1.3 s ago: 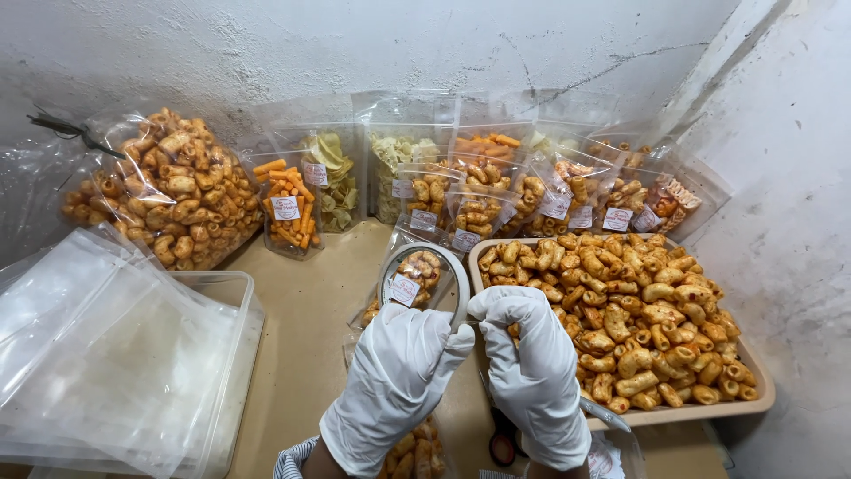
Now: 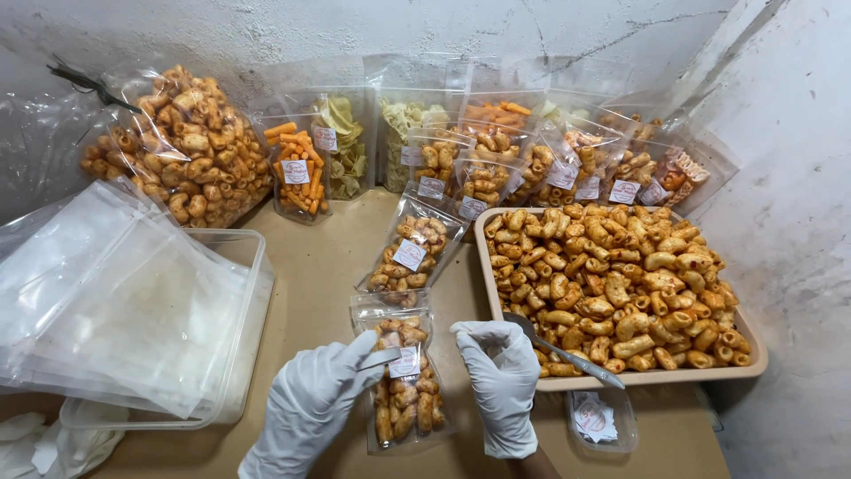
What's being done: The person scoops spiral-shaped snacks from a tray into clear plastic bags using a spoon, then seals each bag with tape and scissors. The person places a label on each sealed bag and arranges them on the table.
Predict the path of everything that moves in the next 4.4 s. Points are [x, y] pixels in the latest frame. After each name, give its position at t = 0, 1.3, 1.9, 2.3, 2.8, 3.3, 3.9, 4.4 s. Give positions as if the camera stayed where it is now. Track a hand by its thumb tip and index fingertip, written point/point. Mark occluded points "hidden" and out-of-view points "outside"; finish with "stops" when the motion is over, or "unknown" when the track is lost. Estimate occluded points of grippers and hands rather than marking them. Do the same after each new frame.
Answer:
roll of clear tape: [372, 361] hidden hidden [309, 387] [309, 387] [331, 378] stops
left hand: [378, 365]/[373, 331] [334, 374]/[350, 365] [349, 384]/[404, 357] [357, 384]/[406, 359] [364, 379]/[404, 354] [343, 375]/[333, 359] [330, 378]/[330, 363] [333, 385]/[333, 368]
right hand: [459, 335]/[470, 334] [426, 355]/[438, 361] [423, 358]/[434, 363] [446, 355]/[460, 366] [426, 363]/[426, 346] [403, 391]/[374, 355] [431, 387]/[440, 377] [496, 397]/[527, 396]

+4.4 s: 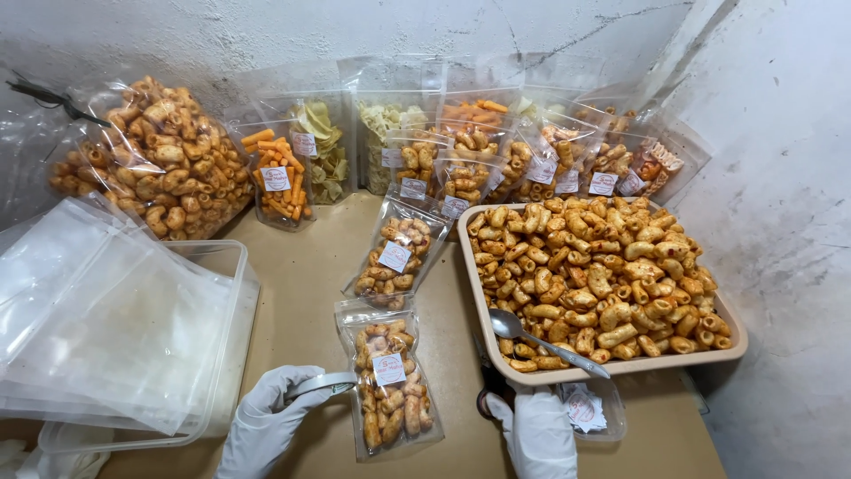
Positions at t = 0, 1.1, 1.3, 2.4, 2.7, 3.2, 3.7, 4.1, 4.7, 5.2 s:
roll of clear tape: [323, 386] [328, 390] [327, 389] [312, 393] [310, 393] [307, 392] [305, 392] [293, 391] [289, 433] [297, 450]
black-handled scissors: [491, 386] [433, 394] [392, 401] [398, 423] [389, 413] [384, 412] [379, 415] [376, 418] [437, 384] [457, 399]
small labeled bag of spiral snacks: [388, 378] [388, 378] [388, 378] [388, 378] [388, 378] [388, 378] [368, 377] [361, 374] [367, 375] [351, 359]
left hand: [321, 391]/[321, 374] [332, 395]/[325, 380] [331, 391]/[325, 379] [318, 391]/[312, 371] [318, 392]/[312, 371] [316, 392]/[311, 372] [311, 390]/[306, 370] [287, 382]/[283, 362] [297, 390]/[292, 377] [374, 414]/[355, 371]
right hand: [486, 394]/[517, 391] [421, 396]/[424, 381] [396, 406]/[384, 378] [408, 457]/[438, 428] [393, 449]/[426, 425] [393, 439]/[418, 414] [395, 441]/[418, 417] [395, 445]/[409, 414] [460, 394]/[464, 398] [370, 383]/[365, 344]

